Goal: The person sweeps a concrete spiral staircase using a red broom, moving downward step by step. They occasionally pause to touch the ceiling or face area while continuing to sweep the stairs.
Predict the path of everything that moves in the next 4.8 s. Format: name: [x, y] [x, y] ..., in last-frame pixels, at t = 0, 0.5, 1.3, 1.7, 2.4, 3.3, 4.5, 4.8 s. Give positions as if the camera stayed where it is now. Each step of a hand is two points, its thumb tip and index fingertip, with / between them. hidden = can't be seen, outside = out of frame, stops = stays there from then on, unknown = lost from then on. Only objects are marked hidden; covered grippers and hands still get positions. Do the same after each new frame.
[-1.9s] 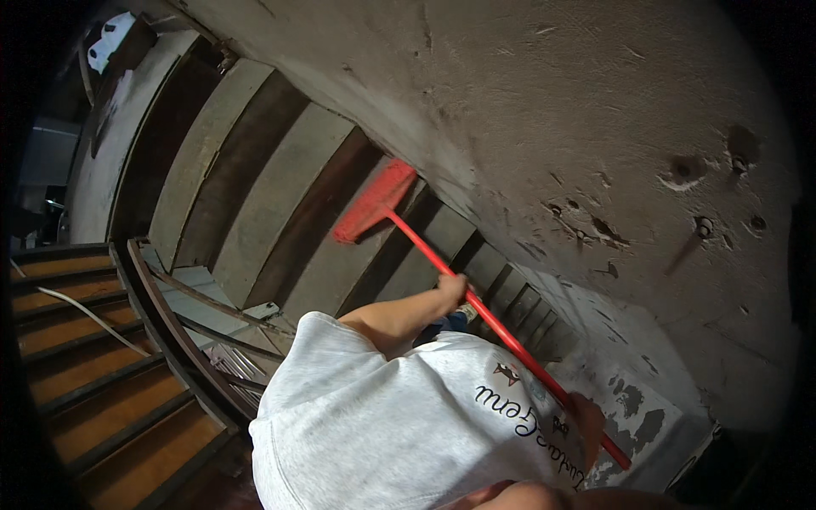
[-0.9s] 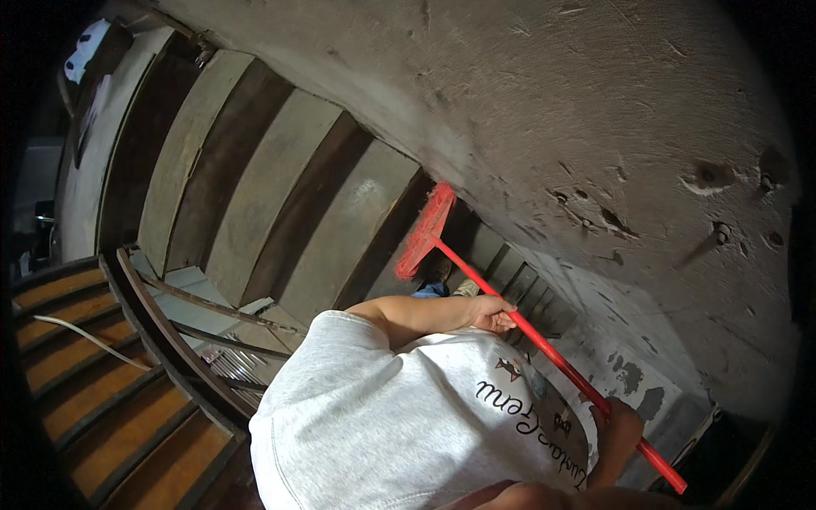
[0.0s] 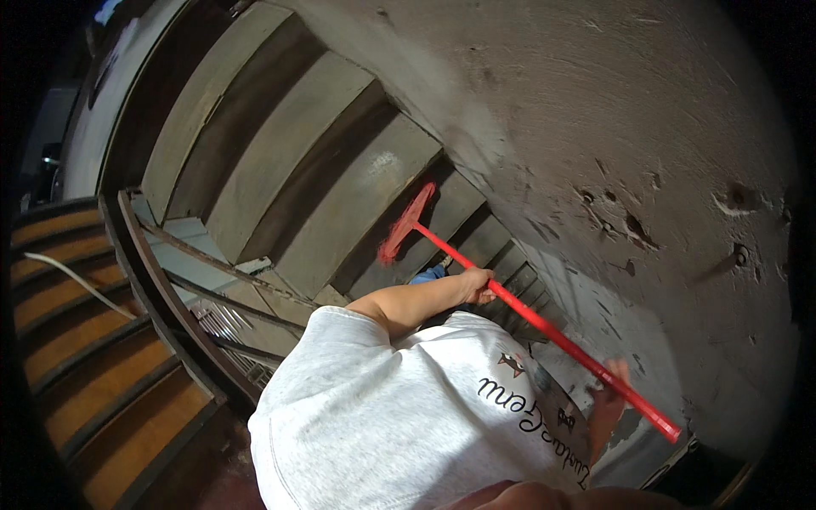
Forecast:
red broom: [496, 288] [471, 307] [525, 306] [537, 333] [567, 348] [547, 335] [549, 355] [553, 332]
left hand: [494, 272]/[496, 282] [430, 286]/[436, 292] [518, 285]/[515, 297] [540, 327]/[530, 337] [449, 236]/[447, 236] [667, 239]/[656, 223] stops
right hand: [601, 384]/[614, 366] [568, 317]/[569, 321] [631, 413]/[614, 410] [626, 468]/[605, 465] [603, 414]/[586, 418] [571, 355]/[562, 351] [551, 368]/[549, 365] [572, 347]/[568, 343]

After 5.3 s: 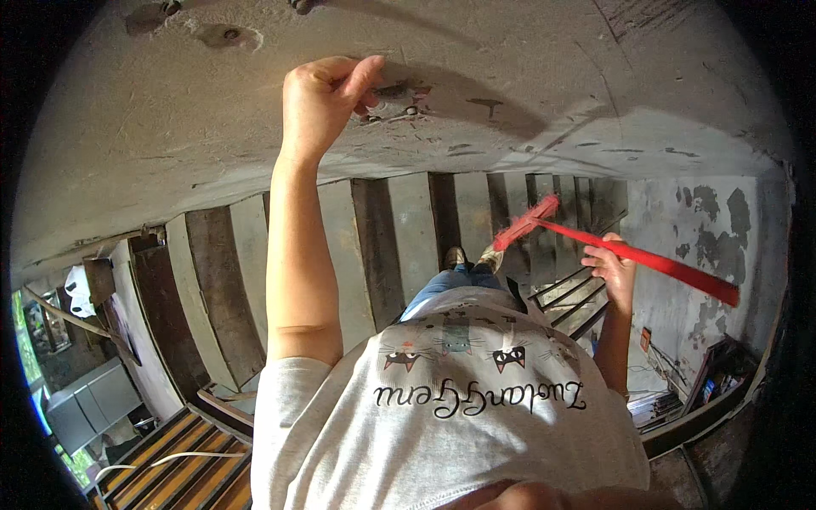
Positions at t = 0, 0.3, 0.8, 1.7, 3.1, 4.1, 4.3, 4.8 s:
red broom: [584, 237] [597, 245] [552, 271] [543, 234] [556, 240] [556, 236] [571, 243] [553, 223]
left hand: [381, 64]/[374, 77] [379, 62]/[374, 76] [374, 64]/[370, 76] [393, 77]/[379, 83] [393, 327]/[391, 329] [398, 322]/[395, 323] stops
right hand: [608, 243]/[606, 237] [652, 269]/[641, 261] [553, 315]/[552, 321] [564, 271]/[568, 278] [602, 276]/[606, 277] [609, 272]/[610, 269] [615, 269]/[617, 268] [608, 251]/[610, 251]

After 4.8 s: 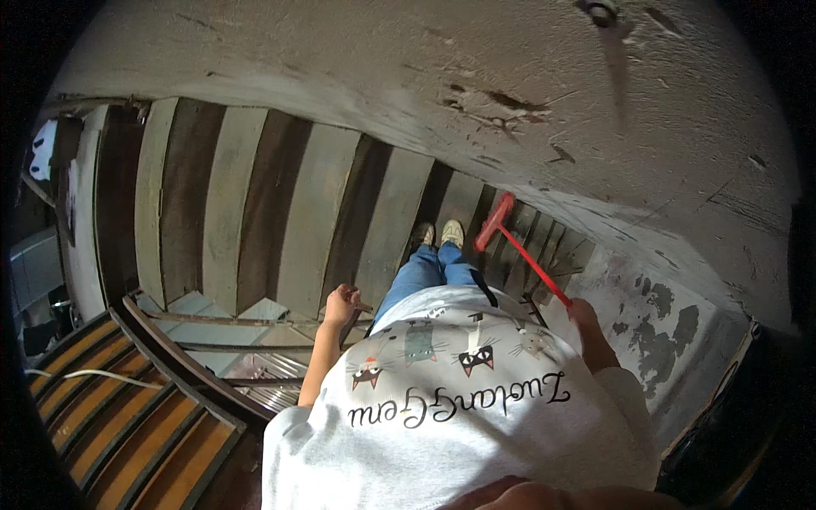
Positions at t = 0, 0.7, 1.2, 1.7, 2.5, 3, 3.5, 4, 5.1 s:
red broom: [532, 261] [522, 267] [530, 277] [522, 277] [538, 287] [511, 251] [563, 306] [517, 287] [469, 234]
left hand: [357, 293]/[354, 292] [352, 301]/[350, 300] [342, 305]/[340, 304] [336, 290]/[334, 288] [347, 288]/[346, 289] [346, 316]/[345, 318] [344, 316]/[343, 318] [339, 296]/[338, 296] [337, 292]/[335, 291]
right hand: [569, 308]/[570, 309] [556, 310]/[559, 313] [555, 325]/[559, 327] [551, 327]/[557, 328] [624, 353]/[629, 339] [554, 279]/[561, 275] [584, 337]/[588, 338] [547, 357]/[547, 362] [512, 253]/[516, 256]

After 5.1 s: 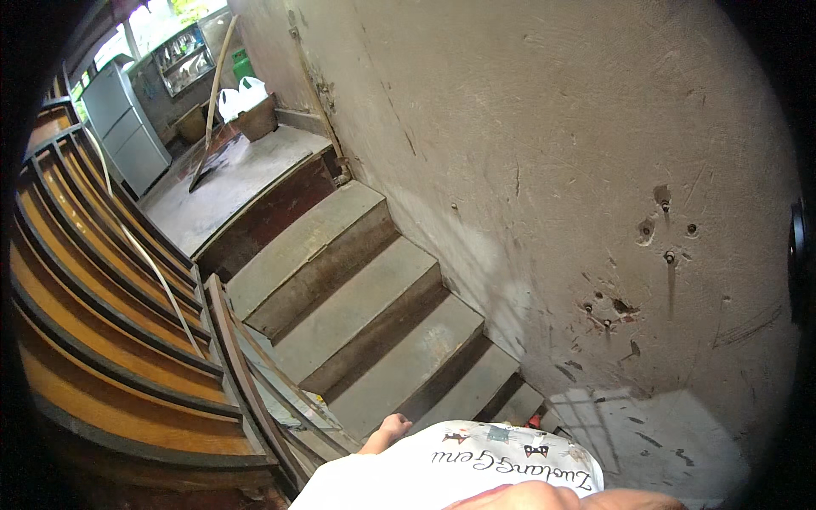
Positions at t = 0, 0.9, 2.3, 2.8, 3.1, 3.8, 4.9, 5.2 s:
red broom: [535, 422] [529, 431] [538, 476] [537, 479] [537, 479] [541, 477] [565, 463] [557, 462]
left hand: [410, 425]/[406, 425] [406, 430]/[402, 430] [410, 424]/[406, 423] [410, 424]/[405, 420] [413, 420]/[409, 417] [415, 423]/[410, 421] [426, 417]/[421, 415] [423, 409]/[419, 408]
right hand: [565, 442]/[567, 445] [554, 494]/[557, 496] [543, 505]/[546, 504] [539, 506]/[541, 503] [533, 509]/[538, 506] outside/[544, 508] [550, 504]/[542, 509] [534, 508]/outside

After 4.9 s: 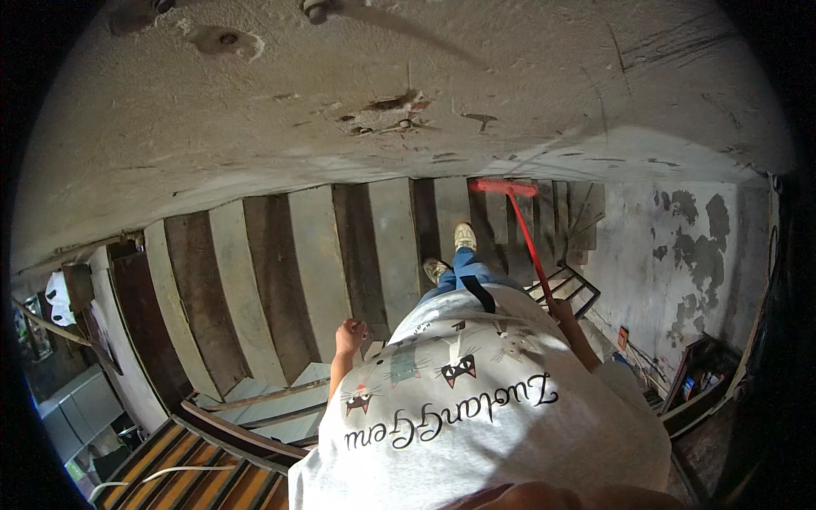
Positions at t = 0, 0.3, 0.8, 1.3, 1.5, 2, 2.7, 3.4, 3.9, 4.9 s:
red broom: [530, 245] [525, 240] [529, 235] [538, 260] [522, 239] [548, 297] [554, 301] [554, 305] [561, 308] [550, 269]
left hand: [364, 324]/[361, 324] [356, 321]/[353, 321] [365, 323]/[364, 322] [365, 319]/[363, 319] [361, 316]/[358, 316] [365, 312]/[361, 311] [361, 311]/[358, 310] [360, 312]/[357, 311] [356, 304]/[354, 302] [360, 306]/[358, 304]
right hand: [548, 296]/[546, 305] [542, 298]/[540, 309] [552, 290]/[549, 300] [560, 308]/[563, 323] [536, 302]/[537, 304] [572, 342]/[576, 353] [584, 350]/[592, 354] [589, 346]/[596, 347] [598, 346]/[602, 349] [571, 315]/[570, 333]

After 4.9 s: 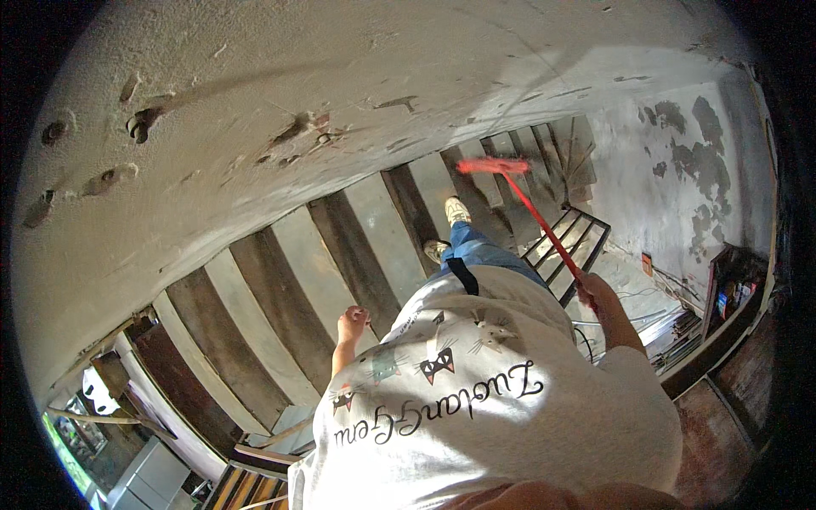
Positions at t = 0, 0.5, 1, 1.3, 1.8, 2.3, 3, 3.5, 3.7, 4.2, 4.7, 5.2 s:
red broom: [543, 224] [549, 218] [574, 232] [552, 232] [544, 208] [550, 212] [559, 207] [561, 226] [569, 220] [574, 231] [566, 222] [576, 229]
left hand: [365, 312]/[363, 311] [360, 293]/[360, 292] [377, 297]/[376, 301] [372, 230]/[368, 220] [480, 93]/[489, 79] [490, 75]/[486, 58] [478, 186]/[488, 168] [402, 278]/[400, 274] [406, 280]/[406, 277] [404, 259]/[405, 257] [410, 251]/[410, 248] [409, 247]/[410, 243]
right hand: [577, 266]/[581, 285] [584, 274]/[592, 276] [585, 285]/[585, 302] [565, 282]/[565, 298] [558, 256]/[560, 265] [566, 259]/[567, 269] [581, 257]/[583, 267] [581, 276]/[586, 282] [590, 264]/[592, 277] [601, 272]/[605, 282] [595, 263]/[599, 266] [609, 257]/[613, 258]

